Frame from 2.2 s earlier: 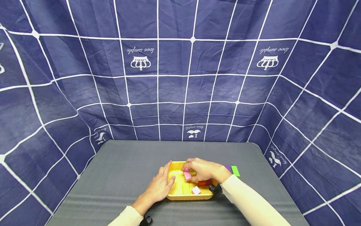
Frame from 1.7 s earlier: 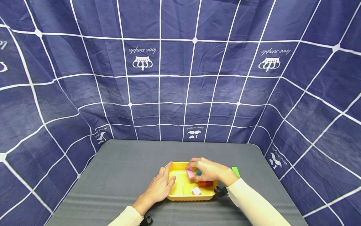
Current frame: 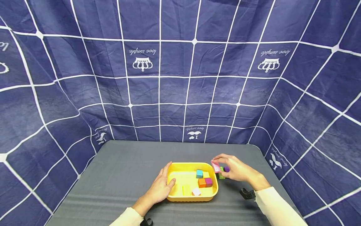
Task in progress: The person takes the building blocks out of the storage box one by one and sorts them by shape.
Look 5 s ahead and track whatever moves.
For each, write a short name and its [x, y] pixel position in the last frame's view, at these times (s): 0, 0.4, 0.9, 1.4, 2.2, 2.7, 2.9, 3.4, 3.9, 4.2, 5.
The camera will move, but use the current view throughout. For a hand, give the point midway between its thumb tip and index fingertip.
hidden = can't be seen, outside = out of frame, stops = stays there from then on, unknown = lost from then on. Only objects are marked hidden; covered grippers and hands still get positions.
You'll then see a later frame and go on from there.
pink rectangular block: [215, 167] [223, 167] [233, 169] [241, 172] stops
right hand: [215, 169] [223, 170] [233, 172] [242, 174] [243, 177] [243, 175] [241, 174] [232, 171] [219, 172] [212, 172] [196, 177]

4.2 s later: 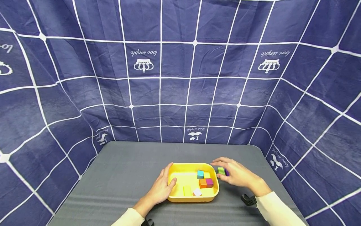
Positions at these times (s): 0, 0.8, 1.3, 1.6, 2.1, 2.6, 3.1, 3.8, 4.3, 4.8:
yellow rectangular block: [187, 191] [187, 191] [187, 191] [187, 191] [187, 191] [187, 191] [185, 189] [185, 185] [187, 183] [192, 179]
right hand: [213, 172] [197, 178] [190, 184] [186, 187] [183, 194] [184, 196] [182, 195] [181, 189] [183, 186] [189, 183]

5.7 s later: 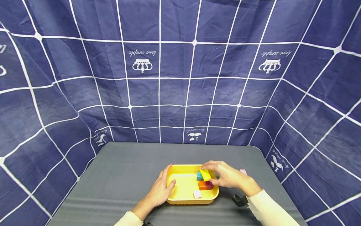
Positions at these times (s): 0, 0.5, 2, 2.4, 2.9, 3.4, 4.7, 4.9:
yellow rectangular block: [205, 175] [216, 171] [245, 171] [251, 172] [252, 175] [252, 176] hidden hidden
right hand: [204, 177] [215, 174] [245, 174] [251, 176] [252, 180] [251, 180] [227, 172] [222, 172]

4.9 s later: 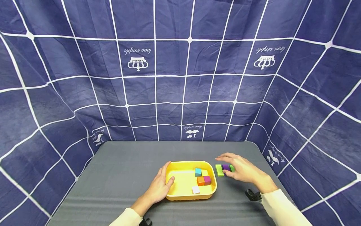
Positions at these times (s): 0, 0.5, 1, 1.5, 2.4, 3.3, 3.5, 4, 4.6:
orange cube: [201, 181] [201, 181] [201, 181] [201, 181] [199, 181] [201, 175] [203, 174] [213, 173] [222, 177]
right hand: [219, 167] [208, 171] [198, 177] [194, 184] [196, 185] [197, 176] [201, 176] [211, 175] [221, 180]

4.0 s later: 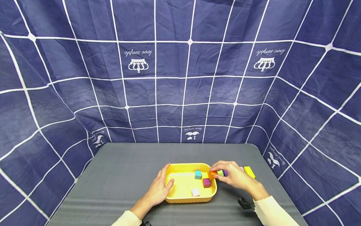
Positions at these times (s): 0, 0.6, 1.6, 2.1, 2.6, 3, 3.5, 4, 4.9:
orange cube: [213, 175] [222, 179] [224, 186] stops
right hand: [211, 177] [221, 182] [222, 189] [220, 181] [211, 176] [205, 178] [199, 184] [193, 192] [190, 194]

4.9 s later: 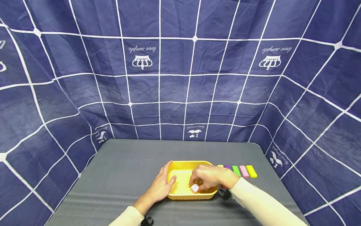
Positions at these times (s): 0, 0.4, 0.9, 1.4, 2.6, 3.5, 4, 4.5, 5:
light pink cube: [195, 188] [195, 187] [196, 186] [199, 182] [218, 173] [236, 177] [235, 183] stops
right hand: [192, 192] [194, 192] [196, 189] [197, 184] [217, 176] [236, 179] [235, 185] [234, 186] [232, 181]

